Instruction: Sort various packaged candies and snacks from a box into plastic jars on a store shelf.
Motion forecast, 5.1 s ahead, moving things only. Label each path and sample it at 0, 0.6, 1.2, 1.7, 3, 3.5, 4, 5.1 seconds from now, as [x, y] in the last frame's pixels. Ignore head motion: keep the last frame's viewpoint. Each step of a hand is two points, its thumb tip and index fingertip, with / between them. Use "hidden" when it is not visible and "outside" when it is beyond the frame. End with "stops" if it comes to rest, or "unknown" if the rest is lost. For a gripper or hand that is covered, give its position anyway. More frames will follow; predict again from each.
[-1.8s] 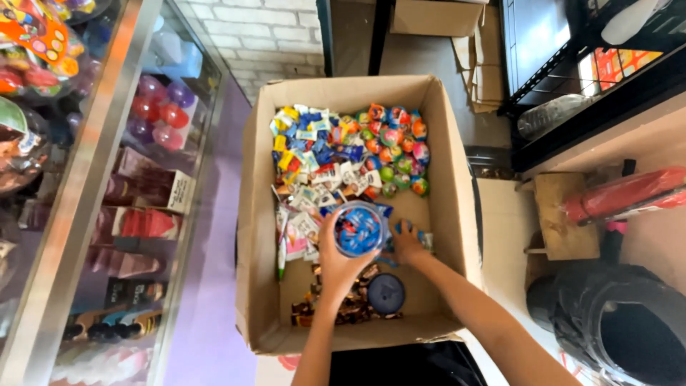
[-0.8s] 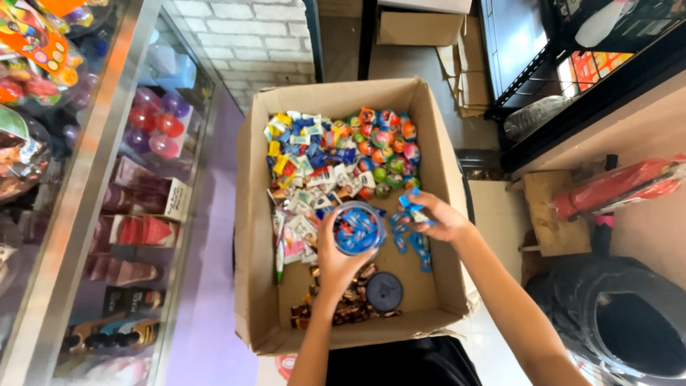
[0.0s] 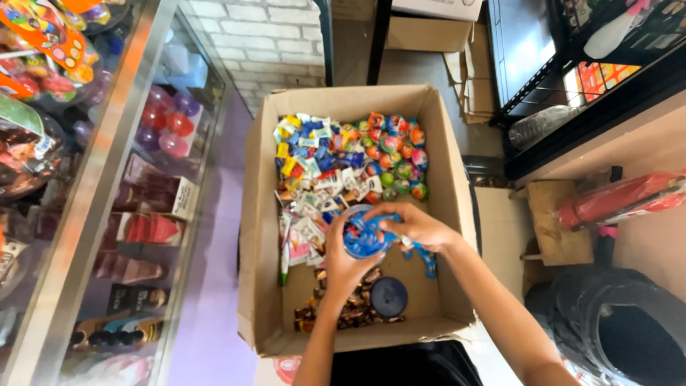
clear plastic jar with blue Fres label: [366, 234] [366, 235] [367, 235] [365, 233] [317, 238] [317, 240] [318, 241] [352, 235]
handful of blue wrapped candies: [388, 225] [381, 225] [369, 228] hidden hidden hidden hidden hidden
handful of blue wrapped candies: hidden hidden hidden hidden hidden hidden [364, 220] [408, 202]
small white wrapped candy: [404, 215] [384, 212] [377, 202] [408, 190] [412, 227] stops
left hand: [381, 253]/[347, 214] [383, 253]/[350, 213] [385, 253]/[354, 213] [379, 253]/[347, 215] [336, 251]/[291, 222] [335, 254]/[289, 225] [336, 254]/[291, 226] [370, 249]/[334, 215]
right hand: [379, 228]/[367, 222] [379, 228]/[368, 207] [374, 199]/[364, 191] [402, 184]/[400, 180] [382, 241]/[376, 228] [389, 241]/[386, 231] [358, 241]/[355, 220] [403, 203]/[402, 200]

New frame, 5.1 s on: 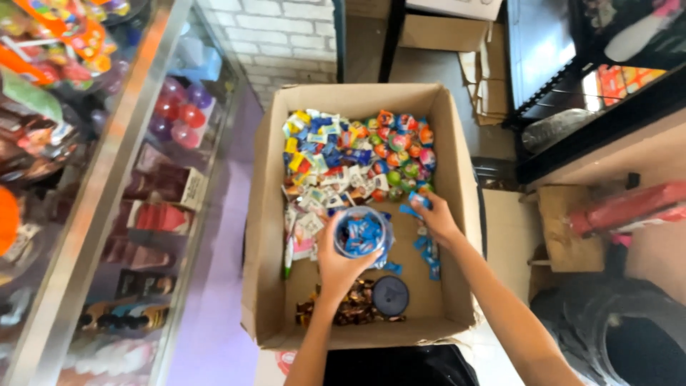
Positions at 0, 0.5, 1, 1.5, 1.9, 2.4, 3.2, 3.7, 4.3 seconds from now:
clear plastic jar with blue Fres label: [360, 235] [385, 233] [381, 231] stops
handful of blue wrapped candies: [417, 204] [415, 207] [415, 208] [400, 205] [388, 215] hidden hidden hidden hidden
handful of blue wrapped candies: [428, 253] [428, 253] [428, 253] [428, 253] [428, 253] [428, 253] [416, 246] [419, 226] [402, 261]
left hand: [378, 250]/[342, 214] [397, 250]/[370, 211] [392, 249]/[363, 210] [391, 250]/[363, 210] [390, 249]/[361, 210] stops
right hand: [412, 204]/[411, 201] [410, 208]/[405, 207] [406, 204]/[401, 202] [394, 206]/[385, 197] [389, 218]/[376, 204] [418, 239]/[416, 229] [415, 255]/[405, 251] [415, 236]/[412, 228] [394, 272]/[396, 261]

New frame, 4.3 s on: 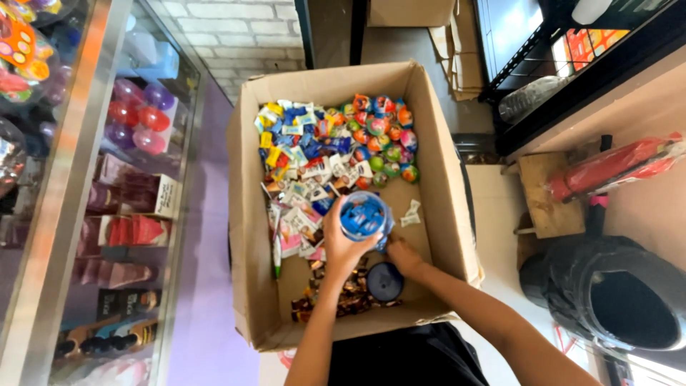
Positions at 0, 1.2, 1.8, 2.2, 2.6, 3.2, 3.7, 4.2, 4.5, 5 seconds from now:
handful of blue wrapped candies: [392, 246] [358, 206] [352, 197] [326, 227] hidden hidden hidden hidden hidden hidden
small white wrapped candy: [411, 214] [411, 214] [411, 214] [411, 214] [411, 214] [399, 217] [343, 219] [356, 211] [347, 202] [334, 189]
left hand: [378, 234]/[342, 198] [374, 235]/[340, 199] [375, 236]/[342, 199] [375, 236]/[342, 199] [376, 239]/[340, 201] [371, 238]/[336, 201] [371, 239]/[335, 201] [374, 243]/[338, 204] stops
right hand: [387, 256]/[387, 245] [368, 203]/[368, 190] [368, 190]/[367, 189] [374, 206]/[356, 208] [394, 194]/[391, 187] [400, 218]/[399, 214] [371, 201]/[362, 185] [375, 193]/[372, 189] [358, 230]/[349, 223] [354, 221]/[347, 217]

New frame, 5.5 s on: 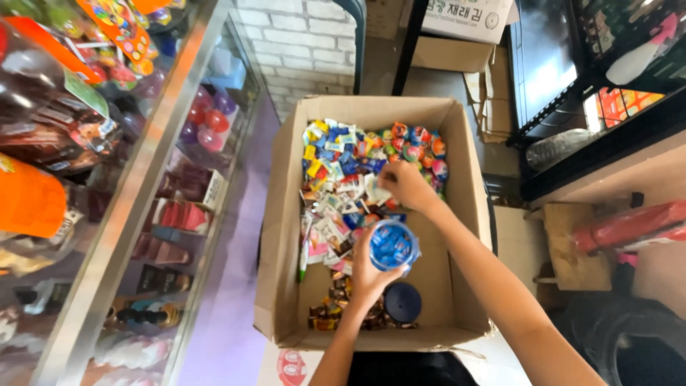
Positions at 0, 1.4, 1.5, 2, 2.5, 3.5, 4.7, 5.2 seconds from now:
clear plastic jar with blue Fres label: [392, 247] [391, 238] [391, 239] [383, 246] [386, 244] [380, 247] [294, 215] [99, 212]
round blue jar lid: [403, 302] [395, 302] [399, 299] [389, 243] [390, 241] [382, 239] [308, 209] outside
left hand: [402, 267]/[374, 227] [405, 260]/[373, 216] [405, 260]/[373, 216] [405, 262]/[376, 220] [405, 263]/[368, 220] [402, 266]/[358, 221] [323, 242]/[252, 171] [220, 220]/[18, 165]
right hand: [381, 183]/[383, 182] [401, 328]/[389, 286] [402, 321]/[393, 281] [396, 267]/[378, 213] [378, 232]/[405, 228] [377, 262]/[379, 227] [314, 235]/[303, 143] [102, 255]/[7, 55]

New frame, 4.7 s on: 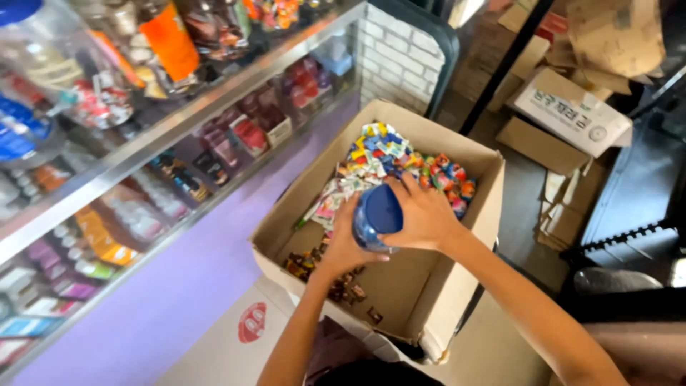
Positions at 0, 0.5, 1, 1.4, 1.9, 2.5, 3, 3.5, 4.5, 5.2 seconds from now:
clear plastic jar with blue Fres label: [373, 225] [303, 177] [298, 122] [301, 69] [249, 6] [230, 35] outside outside hidden hidden
round blue jar lid: [386, 210] [300, 149] [294, 46] outside outside outside outside hidden hidden hidden
clear plastic jar with brown Kopiko label: hidden hidden outside outside outside [95, 76] [210, 116] [312, 139] [411, 248] [416, 237]
round blue jar lid: hidden hidden outside outside outside outside [190, 43] [336, 85] [440, 182] [474, 263]
left hand: [386, 258]/[353, 194] [339, 204]/[268, 157] [243, 111]/[217, 71] [252, 61]/[142, 18] [154, 44]/[2, 18] [171, 126]/[75, 105] [258, 179]/[180, 111] [273, 188]/[265, 164] [418, 294]/[396, 235] [422, 285]/[393, 234]
right hand: [383, 239]/[390, 180] [296, 195]/[311, 115] [302, 98]/[312, 25] [297, 6]/outside outside outside [182, 9]/outside [335, 133]/[327, 84] [461, 279]/[425, 253] [460, 332]/[459, 290]

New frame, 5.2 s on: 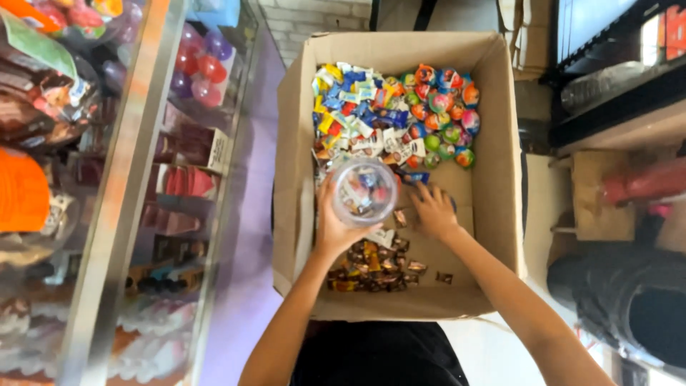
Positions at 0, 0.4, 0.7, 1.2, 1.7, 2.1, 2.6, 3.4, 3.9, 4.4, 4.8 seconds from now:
handful of brown wrapped candies: [392, 261] [392, 261] [384, 263] [416, 249] [423, 255] [420, 244] [395, 212] [390, 206] [386, 189] [358, 213] [348, 212]
left hand: [379, 225]/[333, 180] [383, 222]/[339, 177] [386, 221]/[363, 173] [380, 231]/[358, 188] [377, 230]/[350, 191] [373, 230]/[344, 194] [375, 232]/[350, 196] [376, 232]/[349, 196] [377, 231]/[350, 195] [377, 234]/[349, 197] [371, 227]/[334, 196]
right hand: [419, 233]/[414, 192] [391, 257]/[395, 221] [387, 287]/[384, 249] [417, 255]/[409, 248] [415, 229]/[410, 233] [416, 239]/[408, 241] [391, 202]/[382, 195] [406, 175]/[402, 170] [395, 184]/[395, 178] [395, 197]/[382, 193] [414, 181]/[406, 175]

